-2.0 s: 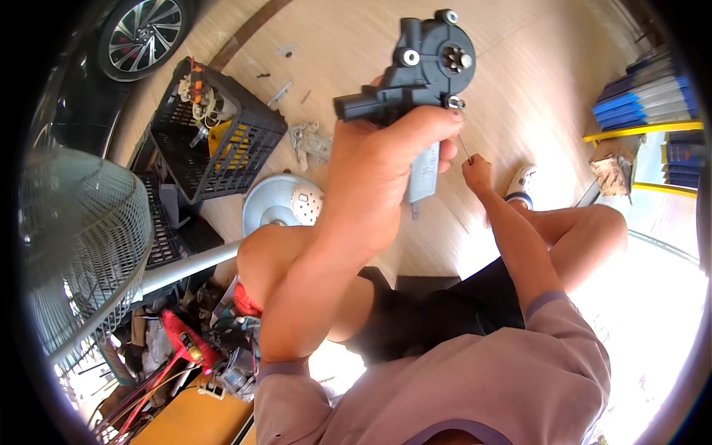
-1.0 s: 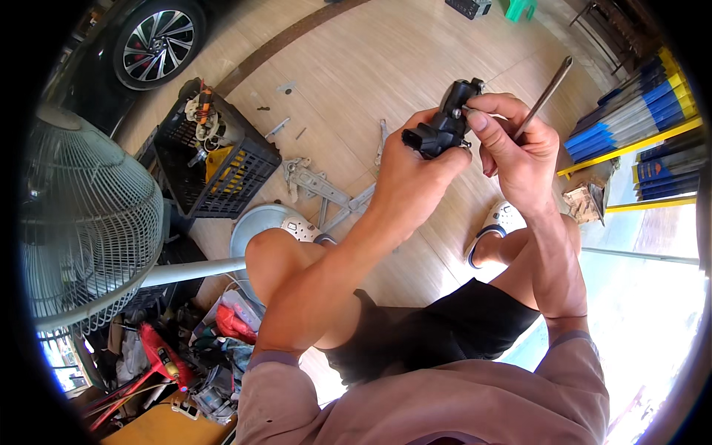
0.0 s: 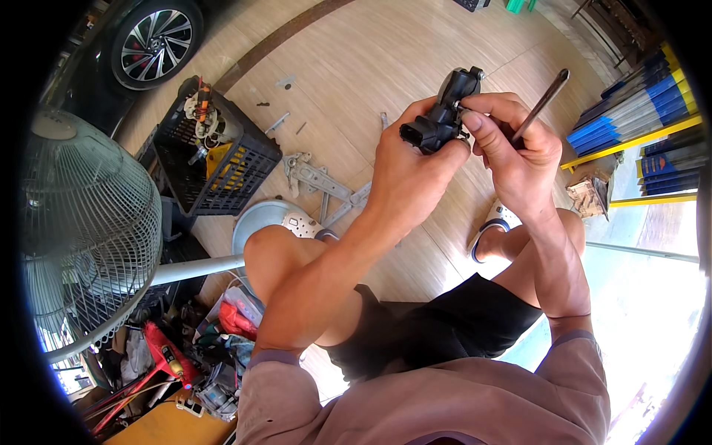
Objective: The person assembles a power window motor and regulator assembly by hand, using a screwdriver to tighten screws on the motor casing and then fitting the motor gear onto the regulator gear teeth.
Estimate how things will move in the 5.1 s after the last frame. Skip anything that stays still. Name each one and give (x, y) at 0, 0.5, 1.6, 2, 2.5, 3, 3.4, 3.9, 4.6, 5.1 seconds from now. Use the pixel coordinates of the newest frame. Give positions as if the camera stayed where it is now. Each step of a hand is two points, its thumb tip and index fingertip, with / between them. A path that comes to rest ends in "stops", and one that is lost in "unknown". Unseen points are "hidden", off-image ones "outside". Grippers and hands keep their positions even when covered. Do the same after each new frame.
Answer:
black power window motor: (444, 115) (447, 114) (389, 98) (398, 99) (410, 106) (405, 102) (404, 104) (436, 118) (442, 123) (446, 119)
red-handled screwdriver: (525, 126) (530, 125) (400, 115) (431, 105) (436, 116) (430, 120) (422, 112) (468, 149) (489, 148) (500, 147)
small silver screw: (462, 108) (465, 107) hidden hidden hidden hidden hidden hidden (460, 122) (465, 122)
left hand: (461, 144)/(452, 113) (464, 144)/(458, 113) (406, 124)/(398, 107) (412, 126)/(405, 101) (425, 135)/(421, 110) (421, 132)/(419, 108) (418, 130)/(412, 109) (448, 146)/(443, 109) (449, 150)/(441, 115) (453, 147)/(446, 113)
right hand: (468, 120)/(467, 104) (471, 119)/(472, 103) (420, 124)/(426, 110) (437, 113)/(442, 121) (434, 128)/(443, 112) (437, 128)/(443, 112) (432, 121)/(434, 116) (458, 141)/(462, 124) (462, 128)/(469, 123) (468, 127)/(469, 120)

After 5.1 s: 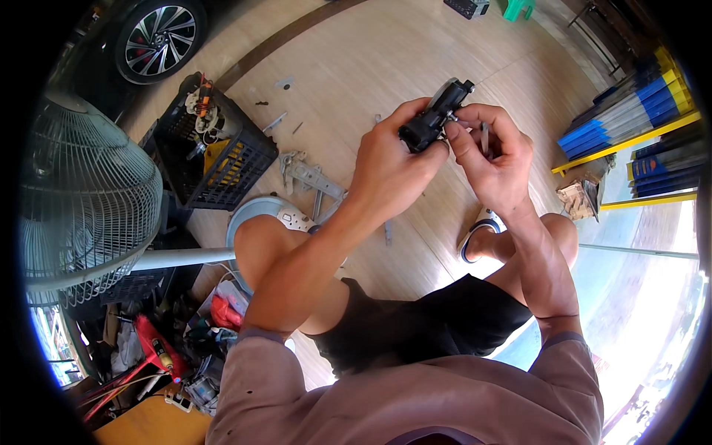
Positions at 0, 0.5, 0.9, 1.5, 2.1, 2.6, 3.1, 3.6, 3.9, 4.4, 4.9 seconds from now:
black power window motor: (434, 116) (417, 115) (397, 101) (403, 126) (428, 95) (424, 102) (429, 104) (430, 106) (431, 107) (432, 109) (436, 110)
red-handled screwdriver: (485, 141) (514, 113) (463, 170) hidden hidden (562, 124) (543, 116) (544, 122) (542, 129) (540, 128) (536, 119)
small silver screw: (452, 118) (445, 111) (416, 95) (415, 132) (438, 98) (432, 108) (438, 114) (443, 119) (444, 119) (445, 120) (449, 123)
small silver screw: hidden hidden hidden hidden hidden (495, 88) (477, 80) (480, 82) stops
left hand: (440, 141)/(435, 110) (434, 140)/(429, 121) (430, 105)/(417, 125) (424, 128)/(416, 137) (449, 101)/(444, 105) (444, 108)/(440, 106) (449, 109)/(438, 106) (450, 115)/(440, 100) (453, 120)/(442, 101) stops
right hand: (455, 123)/(456, 117) (491, 87)/(473, 97) (452, 170)/(453, 176) (420, 189)/(426, 189) (474, 117)/(475, 123) (501, 94)/(503, 80) (479, 94)/(485, 80) (485, 94)/(490, 81) (485, 94)/(491, 80) (485, 93)/(489, 81) (482, 94)/(489, 86)

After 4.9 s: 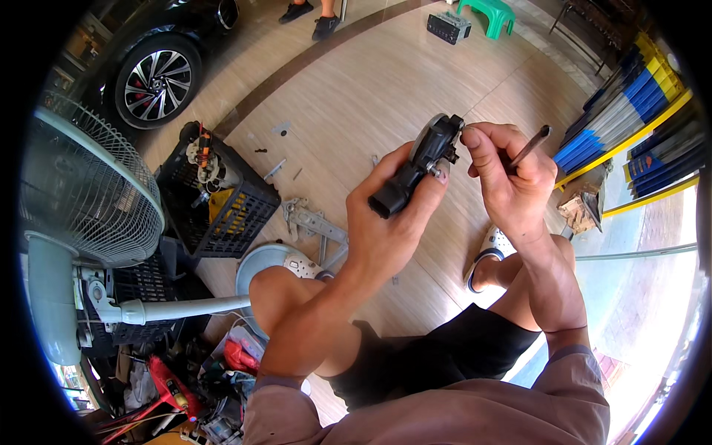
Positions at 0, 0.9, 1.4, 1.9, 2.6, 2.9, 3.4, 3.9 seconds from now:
red-handled screwdriver: (521, 156) (524, 142) (515, 145) (497, 150) (486, 147) (482, 146) stops
right hand: (465, 138)/(472, 129) (482, 122)/(472, 132) (466, 137)/(466, 138) (466, 136)/(463, 152) (461, 137)/(467, 151) (457, 142)/(463, 151) (457, 141)/(463, 154) (454, 140)/(462, 143)

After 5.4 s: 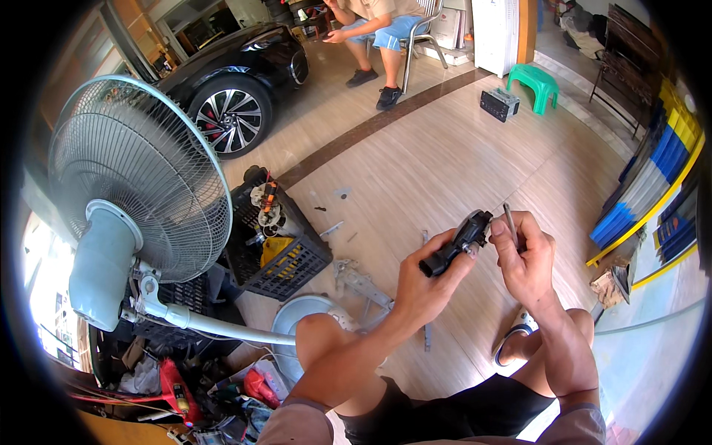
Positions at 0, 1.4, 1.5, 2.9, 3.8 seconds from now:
black power window motor: (459, 241) (395, 205) (395, 206) (398, 202) (402, 200)
red-handled screwdriver: (513, 229) (489, 277) (490, 272) (500, 245) (503, 241)
small silver screw: (471, 251) (407, 211) (407, 212) (407, 207) (410, 204)
small silver screw: (493, 220) (424, 171) (424, 172) (424, 168) (429, 165)
left hand: (471, 254)/(465, 238) (409, 212)/(406, 200) (410, 212)/(406, 200) (414, 207)/(413, 200) (416, 207)/(416, 199)
right hand: (494, 225)/(500, 225) (497, 285)/(494, 272) (498, 283)/(495, 269) (551, 274)/(554, 251) (552, 271)/(555, 250)

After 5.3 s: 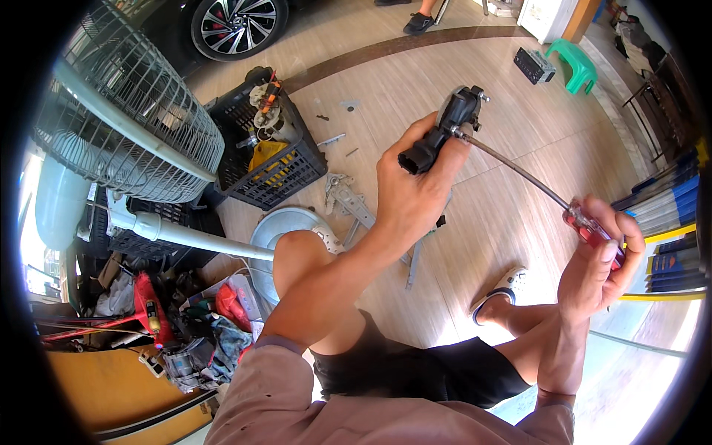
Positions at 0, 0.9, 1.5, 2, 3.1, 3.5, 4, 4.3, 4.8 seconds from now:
small silver screw: (486, 98) (488, 100) (486, 99) (488, 99) (491, 101) (497, 107) stops
left hand: (462, 140)/(451, 120) (466, 143)/(455, 123) (464, 141)/(457, 124) (465, 140)/(457, 123) (468, 142)/(458, 126) (473, 147)/(463, 131) stops
right hand: (597, 249)/(618, 212) (610, 239)/(622, 201) (603, 246)/(613, 203) (607, 242)/(621, 197) (612, 251)/(634, 207) (605, 250)/(640, 212) (610, 249)/(637, 213) (603, 249)/(630, 207) (615, 243)/(635, 200)

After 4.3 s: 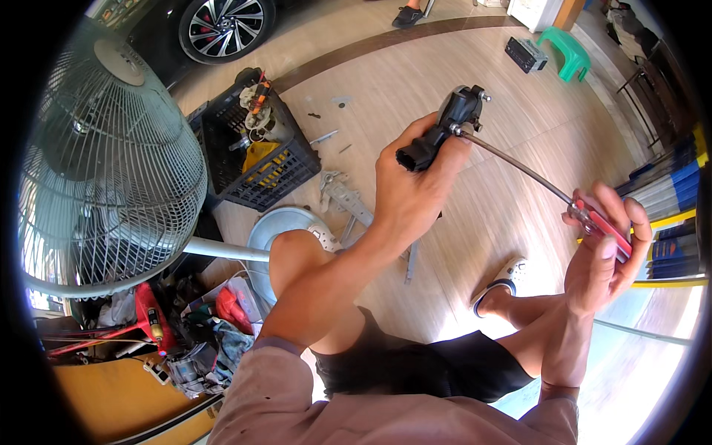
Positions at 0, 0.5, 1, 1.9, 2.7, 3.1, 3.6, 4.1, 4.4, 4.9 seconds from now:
right hand: (603, 241)/(630, 196) (615, 235)/(636, 190) (604, 239)/(633, 197) (601, 237)/(631, 194) (601, 237)/(625, 195) (601, 241)/(626, 200) (604, 234)/(623, 192) (605, 237)/(624, 192) (603, 234)/(621, 195) (609, 233)/(611, 197)

